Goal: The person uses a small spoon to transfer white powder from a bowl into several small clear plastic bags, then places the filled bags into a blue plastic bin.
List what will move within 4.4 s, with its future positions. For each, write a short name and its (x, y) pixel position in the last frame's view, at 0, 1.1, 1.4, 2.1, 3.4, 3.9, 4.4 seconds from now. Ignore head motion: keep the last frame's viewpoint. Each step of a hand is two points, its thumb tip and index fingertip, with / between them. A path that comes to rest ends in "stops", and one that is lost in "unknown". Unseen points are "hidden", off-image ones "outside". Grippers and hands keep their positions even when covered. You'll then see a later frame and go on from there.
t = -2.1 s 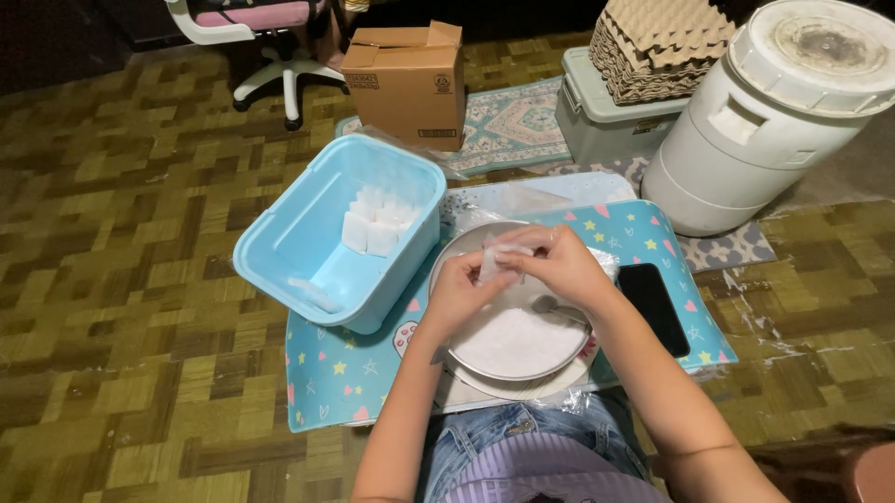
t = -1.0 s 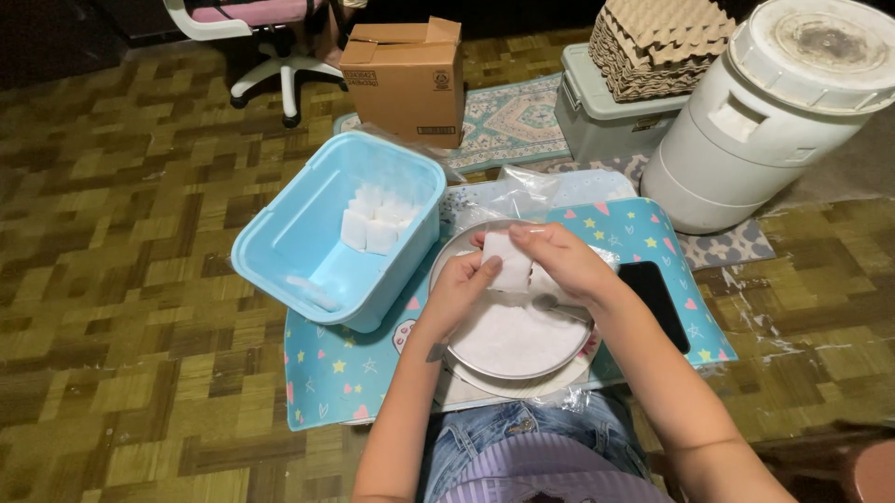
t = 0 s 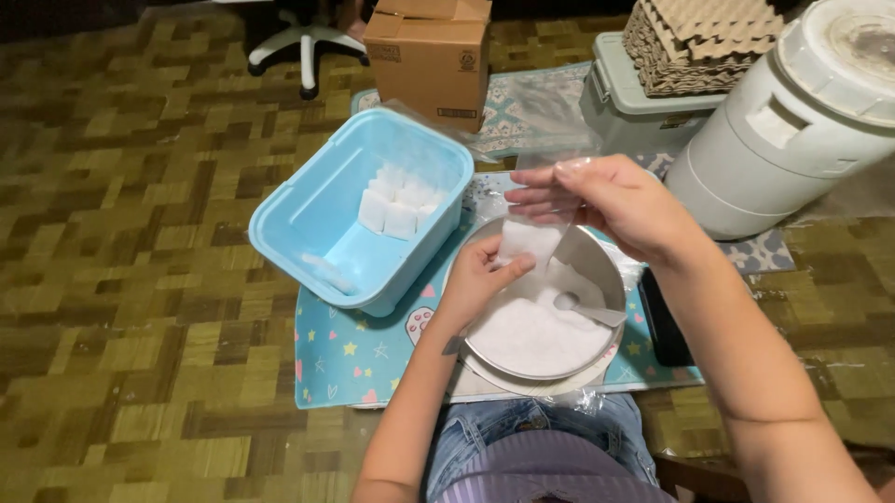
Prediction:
small clear bag filled with white powder: (529, 242) (341, 232) (338, 251) (323, 259) (347, 279) stops
left hand: (539, 263)/(532, 240) (550, 309)/(540, 305) (550, 308)/(537, 312) (547, 302)/(527, 310) (518, 406)/(516, 408) (518, 356)/(519, 358) (507, 297)/(513, 300)
right hand: (556, 169)/(515, 178) (328, 208)/(321, 219) (339, 232)/(327, 238) (331, 241)/(318, 252) (371, 317)/(376, 298) (371, 369)/(366, 369) (438, 330)/(422, 343)

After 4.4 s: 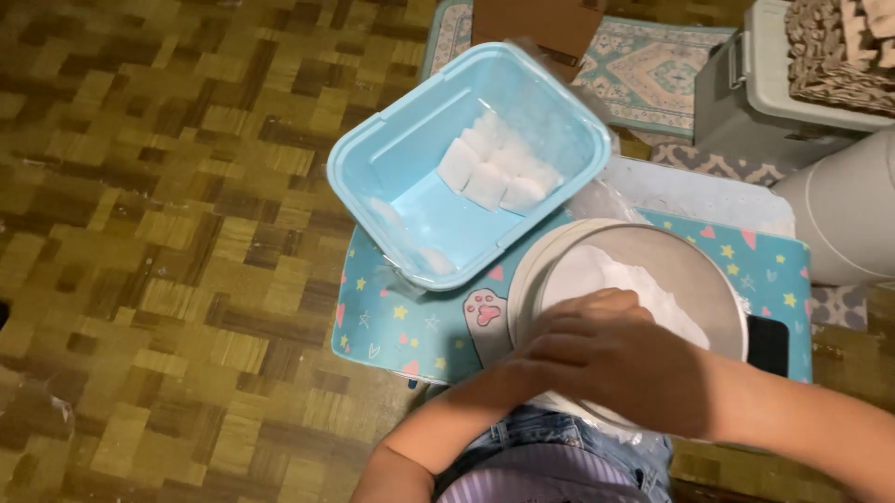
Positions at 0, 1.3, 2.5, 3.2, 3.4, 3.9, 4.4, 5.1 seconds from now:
empty small clear plastic bag: hidden (722, 319) (722, 319) (733, 315) (743, 319) (755, 326) (765, 319) (765, 330)
left hand: (602, 330)/(606, 332) (684, 318)/(696, 311) (662, 304)/(687, 271) (448, 293)/(458, 254) (412, 324)/(421, 323) (410, 319)/(389, 300) (387, 325)/(413, 307) (381, 342)/(382, 345)
right hand: (540, 373)/(512, 376) (703, 282)/(701, 273) (713, 278)/(709, 268) (731, 275)/(727, 270) (745, 281)/(738, 286) (775, 294)/(770, 301) (807, 315)/(794, 321) (813, 328)/(801, 333)

